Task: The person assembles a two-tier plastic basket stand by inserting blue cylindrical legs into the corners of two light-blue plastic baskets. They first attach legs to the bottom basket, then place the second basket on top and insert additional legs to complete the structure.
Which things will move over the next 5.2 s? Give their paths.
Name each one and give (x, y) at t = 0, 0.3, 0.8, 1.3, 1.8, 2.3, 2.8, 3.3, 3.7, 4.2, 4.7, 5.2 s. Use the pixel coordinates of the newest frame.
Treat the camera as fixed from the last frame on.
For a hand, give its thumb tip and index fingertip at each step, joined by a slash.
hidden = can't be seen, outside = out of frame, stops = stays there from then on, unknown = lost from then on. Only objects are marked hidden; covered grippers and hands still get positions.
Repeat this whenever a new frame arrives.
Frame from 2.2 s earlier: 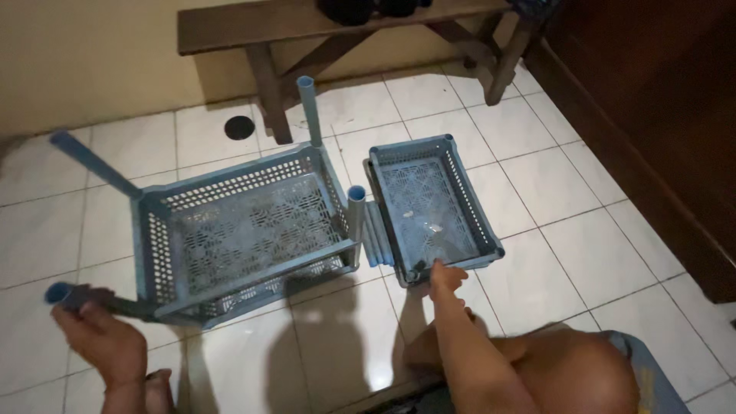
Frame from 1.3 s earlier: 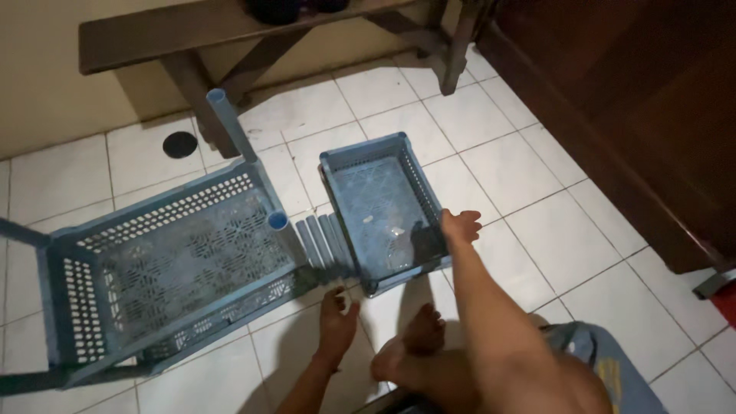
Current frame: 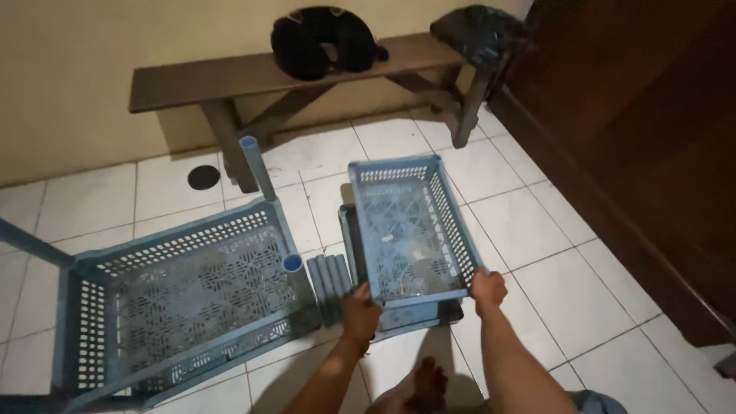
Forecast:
light-blue plastic basket: (411, 233) (420, 188) (314, 120) (60, 294) outside (13, 287) (37, 300) (55, 300) (69, 300) (86, 295) (90, 302) (64, 337)
blue basket stand with legs: (190, 299) (190, 299) (190, 299) (190, 299) (190, 299) (190, 299) (190, 299) (190, 299) (190, 299) (190, 299) (190, 299) (195, 376)
left hand: (380, 303)/(376, 282) (391, 273)/(379, 240) (196, 293)/(212, 263) outside outside outside/(29, 336) outside/(51, 338) (5, 392)/(70, 339) (32, 384)/(84, 341) (54, 374)/(97, 337) (43, 378)/(91, 338) outside/(46, 363)
right hand: (480, 266)/(484, 277) (504, 232)/(503, 239) (457, 131)/(450, 148) (252, 170)/(275, 183) (327, 197)/(340, 189) (288, 276)/(277, 299) (268, 309)/(259, 308) (278, 307)/(274, 312) (273, 326)/(272, 321) (272, 332)/(277, 298) (261, 336)/(270, 313) outside/(239, 390)

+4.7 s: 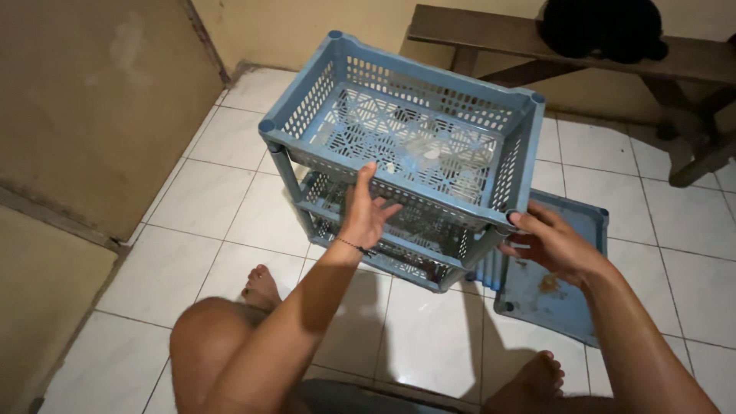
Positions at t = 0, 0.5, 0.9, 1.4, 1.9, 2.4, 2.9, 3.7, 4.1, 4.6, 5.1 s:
light-blue plastic basket: (405, 136) (400, 145) (396, 135) (395, 136) (397, 127) (396, 128) (396, 128) (409, 129) (388, 135) (374, 135) (378, 138)
blue basket stand with legs: (393, 230) (388, 239) (388, 220) (399, 233) (391, 229) (389, 232) (388, 231) (399, 237) (380, 238) (386, 220) (380, 219)
left hand: (367, 167)/(377, 165) (343, 161)/(359, 163) (395, 202)/(377, 194) (385, 205)/(385, 190) (314, 192)/(332, 186) (313, 194)/(329, 189) (328, 129)/(310, 140) (345, 172)/(298, 154) (365, 204)/(295, 176) (285, 168)/(271, 131) (284, 152)/(259, 116)
right hand: (513, 213)/(502, 209) (481, 252)/(466, 246) (556, 152)/(546, 151) (548, 151)/(526, 159) (507, 191)/(471, 191) (499, 200)/(470, 200) (470, 143)/(487, 150) (475, 168)/(478, 171) (428, 198)/(429, 199) (542, 152)/(524, 160) (518, 157)/(511, 170)

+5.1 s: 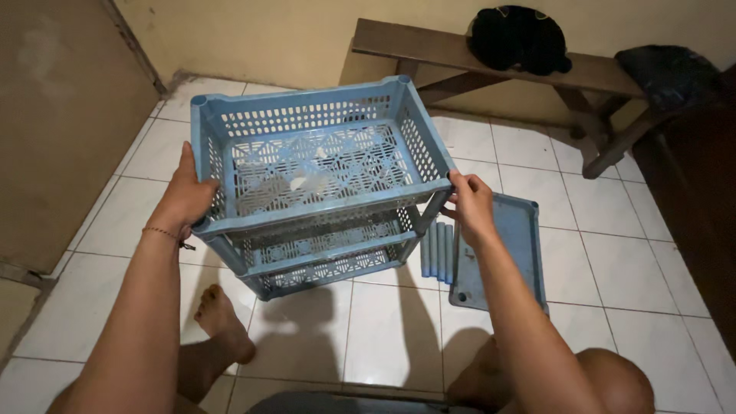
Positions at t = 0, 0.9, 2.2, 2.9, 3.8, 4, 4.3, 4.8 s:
light-blue plastic basket: (316, 161) (324, 165) (313, 169) (320, 168) (326, 171) stops
blue basket stand with legs: (328, 241) (323, 240) (338, 268) (346, 269) (324, 287) (324, 290) (323, 296) (309, 294)
left hand: (216, 182)/(186, 145) (229, 158)/(184, 154) (351, 230)/(265, 217) (267, 187)/(244, 143) (289, 195)/(240, 161) (286, 200)/(233, 166) (291, 200)/(242, 162) (361, 247)/(323, 205)
right hand: (454, 172)/(450, 184) (434, 136)/(436, 154) (423, 201)/(430, 203) (462, 149)/(456, 161) (400, 193)/(410, 184) (406, 196)/(415, 171) (408, 199)/(409, 173) (387, 222)/(397, 211)

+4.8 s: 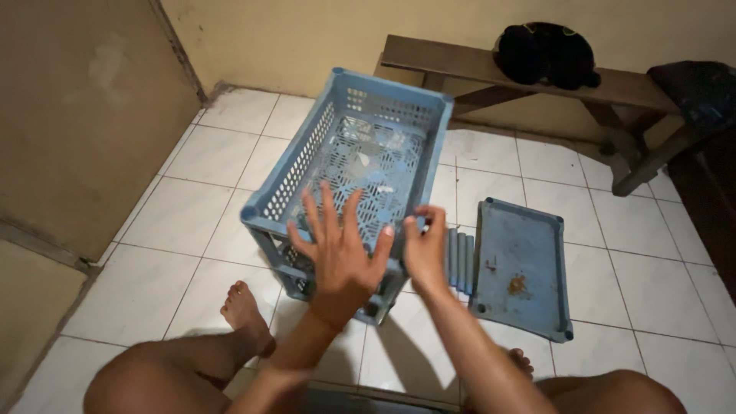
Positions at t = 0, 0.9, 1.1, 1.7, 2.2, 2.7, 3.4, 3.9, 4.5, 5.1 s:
light-blue plastic basket: (354, 173) (354, 157) (352, 156) (349, 159) (351, 157) (366, 157) (358, 158) stops
blue basket stand with legs: (339, 270) (359, 234) (358, 232) (357, 229) (360, 228) (361, 235) (353, 241) stops
blue cylindrical leg: (444, 260) (444, 260) (444, 260) (444, 260) (444, 260) (444, 260) (444, 260) (444, 260) (455, 222) (552, 146)
left hand: (386, 232)/(354, 194) (308, 175)/(253, 144) (309, 170)/(253, 140) (319, 173)/(266, 141) (317, 171)/(268, 139) (303, 158)/(261, 125) (440, 283)/(440, 278) (459, 291)/(461, 267) (482, 262)/(477, 255) (476, 194)/(474, 178)
right hand: (409, 217)/(419, 207) (474, 133)/(494, 129) (467, 127)/(487, 131) (467, 135)/(464, 154) (472, 141)/(468, 154) (481, 163)/(478, 167) (459, 262)/(463, 266) (446, 272)/(450, 266) (453, 242)/(462, 235) (516, 166)/(525, 151)

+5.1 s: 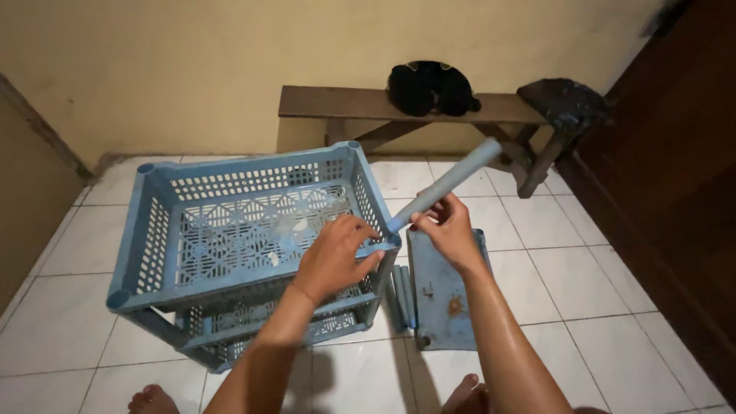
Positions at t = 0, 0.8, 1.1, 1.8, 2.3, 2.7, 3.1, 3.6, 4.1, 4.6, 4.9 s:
blue cylindrical leg: (444, 185) (413, 198) stops
right hand: (415, 214)/(420, 197) (399, 213)/(399, 158) (396, 174)/(390, 177) (395, 167)/(400, 179) (395, 177)/(409, 191) (392, 165)/(402, 183) (389, 185)/(387, 185) (395, 162)/(397, 186) (389, 184)/(390, 187) (395, 164)/(397, 190) (396, 189)/(390, 174)

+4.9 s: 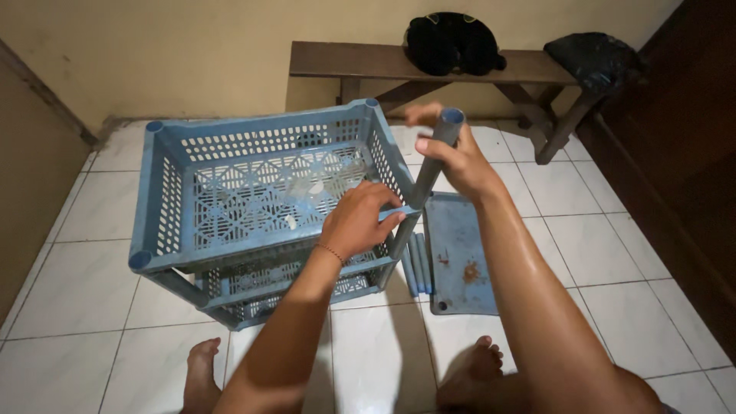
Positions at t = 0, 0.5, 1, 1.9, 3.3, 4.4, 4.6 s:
right hand: (425, 144)/(418, 128) (418, 133)/(423, 157) (433, 136)/(419, 119) (421, 128)/(428, 136) (412, 141)/(423, 158) (412, 128)/(417, 157) (414, 122)/(414, 149)

